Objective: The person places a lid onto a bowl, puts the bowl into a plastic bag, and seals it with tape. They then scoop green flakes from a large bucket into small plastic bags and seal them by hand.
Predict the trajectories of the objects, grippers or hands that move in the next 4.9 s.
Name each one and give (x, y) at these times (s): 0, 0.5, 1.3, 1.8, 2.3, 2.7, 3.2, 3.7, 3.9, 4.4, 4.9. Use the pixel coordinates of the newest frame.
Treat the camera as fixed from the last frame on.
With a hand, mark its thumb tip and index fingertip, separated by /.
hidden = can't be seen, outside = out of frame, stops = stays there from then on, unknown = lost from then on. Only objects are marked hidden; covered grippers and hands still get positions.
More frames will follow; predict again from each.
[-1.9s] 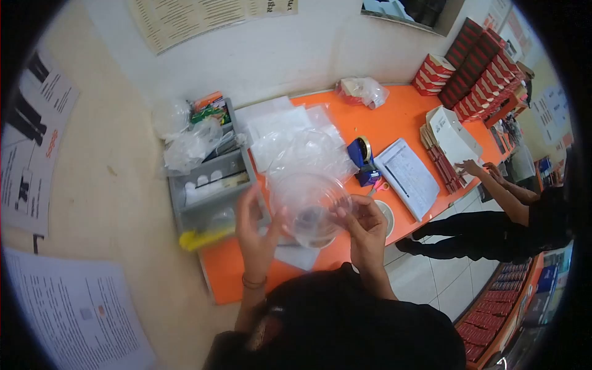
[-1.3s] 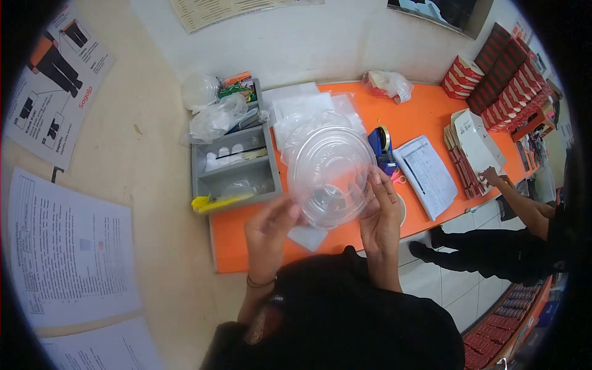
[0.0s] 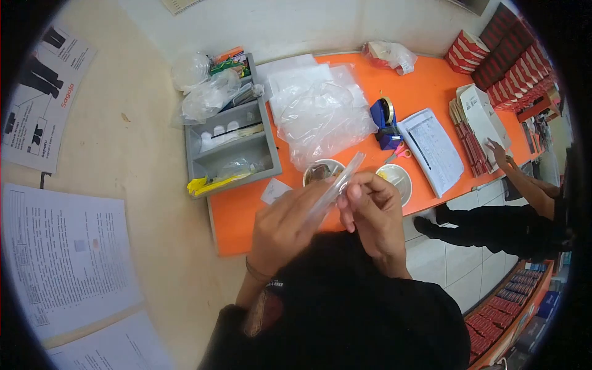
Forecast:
clear round plastic lid: (331, 194) (339, 199) (325, 186) (346, 189) (311, 167) (316, 184) (315, 189) (322, 175) (321, 180) (304, 189) (318, 184)
clear round plastic lid: (330, 193) (338, 198) (324, 186) (345, 188) (310, 167) (315, 183) (314, 187) (319, 172) (318, 177) (272, 162) (174, 76)
left hand: (324, 205)/(324, 180) (322, 213)/(328, 194) (312, 209)/(329, 191) (329, 223)/(326, 197) (303, 208)/(294, 197) (300, 208)/(293, 183) (284, 212)/(285, 199) (292, 199)/(291, 188) (290, 200)/(286, 192) (263, 165)/(260, 164) (177, 83)/(169, 79)
right hand: (357, 183)/(347, 185) (360, 203)/(349, 192) (352, 210)/(345, 190) (334, 210)/(335, 201) (313, 202)/(312, 196) (295, 200)/(296, 197) (285, 210)/(288, 203) (294, 197)/(298, 196) (291, 201)/(297, 198) (300, 211)/(305, 211) (337, 199)/(337, 209)

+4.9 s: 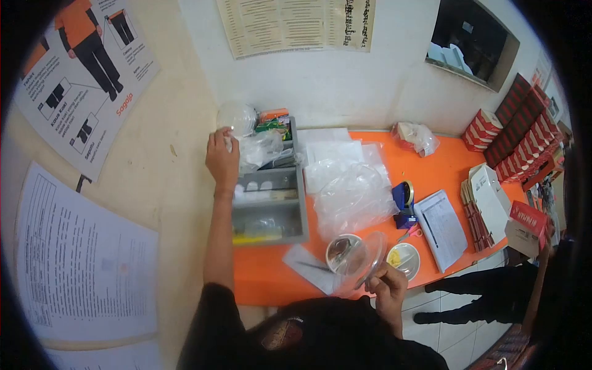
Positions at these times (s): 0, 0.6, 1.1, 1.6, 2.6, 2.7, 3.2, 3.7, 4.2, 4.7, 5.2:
clear round plastic lid: (361, 264) (378, 288) (354, 254) (371, 271) (353, 253) (353, 251) (354, 262) stops
white bowl of brown food: (346, 254) (346, 254) (346, 254) (346, 254) (349, 253) (349, 253) (352, 264) stops
left hand: (235, 136)/(228, 129) (314, 225)/(315, 223) (367, 293)/(370, 285) (315, 268)/(296, 252) (342, 246)/(337, 241) (339, 244)/(335, 241) (337, 249)/(338, 241) (348, 256)/(349, 247) (351, 252)/(348, 245) (342, 247)/(343, 242) (362, 270)/(370, 253)
right hand: (374, 277)/(372, 284) (399, 286)/(396, 294) (365, 285)/(362, 272) (384, 259)/(381, 257) (364, 248)/(370, 237) (365, 247)/(369, 237) (369, 252)/(372, 241) (378, 256)/(378, 246) (376, 258)/(375, 244) (373, 253)/(371, 241) (372, 258)/(370, 245)

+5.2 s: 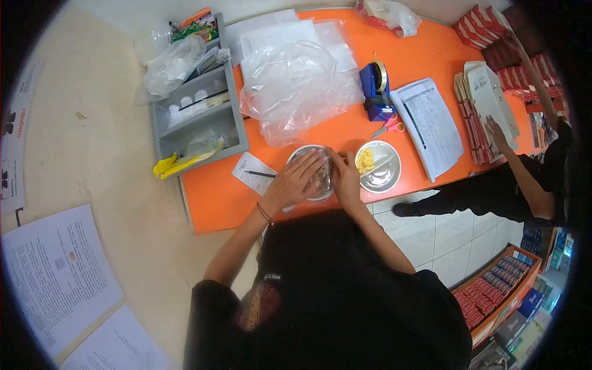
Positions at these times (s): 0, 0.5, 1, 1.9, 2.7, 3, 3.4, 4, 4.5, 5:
left hand: (318, 180)/(325, 158) (329, 195)/(327, 153) (334, 181)/(316, 147) (326, 183)/(311, 139) (327, 178)/(310, 139) (325, 183)/(308, 141) (324, 186)/(332, 154) (325, 185)/(332, 154) (325, 184)/(331, 151) (332, 167)/(320, 138)
right hand: (334, 163)/(328, 146) (339, 160)/(336, 149) (342, 176)/(340, 159) (329, 164)/(327, 147) (335, 167)/(338, 151) (334, 170)/(335, 154) (333, 173)/(337, 158) (336, 167)/(333, 160) (336, 164)/(333, 157) (333, 179)/(338, 160)

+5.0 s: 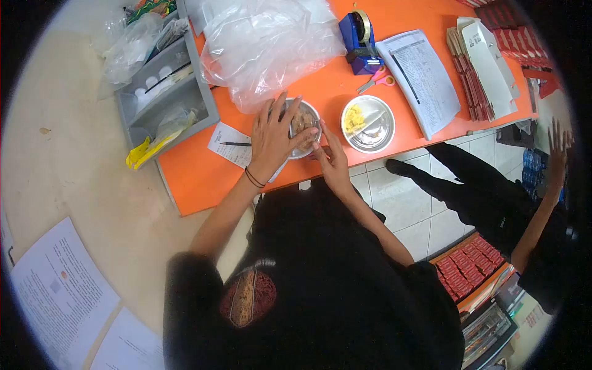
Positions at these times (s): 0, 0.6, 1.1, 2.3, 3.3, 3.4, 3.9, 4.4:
left hand: (314, 129)/(297, 97) (313, 131)/(310, 104) (313, 131)/(312, 105) (316, 136)/(311, 116) (313, 133)/(312, 101) (311, 129)/(311, 102) (311, 109)/(310, 99) (303, 110)/(304, 95)
right hand: (316, 142)/(321, 120) (299, 156)/(321, 121) (299, 155)/(324, 118) (367, 123)/(378, 106) (318, 116)/(313, 113) (318, 117)/(312, 115) (317, 119)/(316, 109) (311, 123)/(310, 102)

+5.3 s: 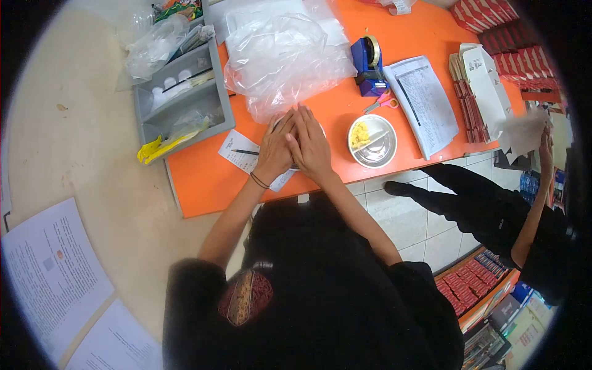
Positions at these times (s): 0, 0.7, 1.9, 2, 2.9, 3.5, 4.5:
white bowl of yellow food: (372, 141) (372, 141) (376, 141) (371, 138) (299, 142) stops
left hand: (305, 138)/(304, 114) (296, 124)/(294, 107) (368, 148)/(358, 141) (360, 150)/(347, 144) (300, 139)/(288, 115) (304, 123)/(301, 109) (245, 1)/(243, 14)
right hand: (289, 134)/(299, 105) (294, 132)/(303, 111) (401, 136)/(398, 123) (400, 128)/(395, 114) (302, 134)/(298, 110) (283, 53)/(280, 50) outside

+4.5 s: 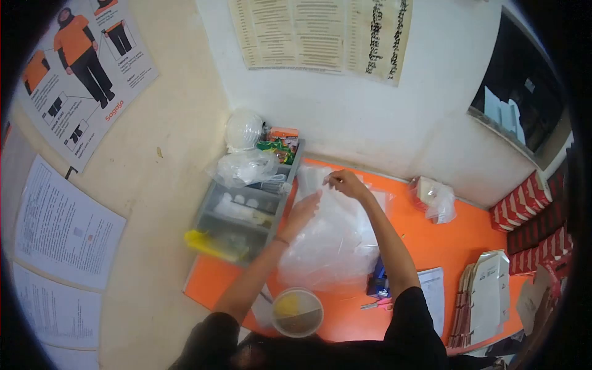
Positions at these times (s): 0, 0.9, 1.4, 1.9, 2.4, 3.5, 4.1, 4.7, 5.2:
white bowl of yellow food: (297, 313) (297, 313) (297, 313) (297, 313) (297, 313) (297, 313) (298, 312) (343, 327) (363, 323)
clear plastic bag: (331, 215) (395, 208) (431, 282) (395, 304) (329, 312) (318, 305) (243, 278) (249, 278) (258, 291)
left hand: (320, 193)/(317, 194) (239, 203)/(247, 207) (360, 302)/(384, 279) (344, 269)/(354, 264) (326, 306)/(328, 305) (243, 257)/(237, 257) (243, 310)/(241, 296) (249, 301)/(246, 287) (277, 317)/(270, 302)
right hand: (325, 177)/(325, 181) (476, 186)/(464, 172) (474, 289)/(470, 277) (496, 308)/(491, 299) (340, 334)/(351, 324) (405, 320)/(418, 312) (306, 314)/(319, 298) (352, 329)/(354, 318) (373, 323)/(390, 324)

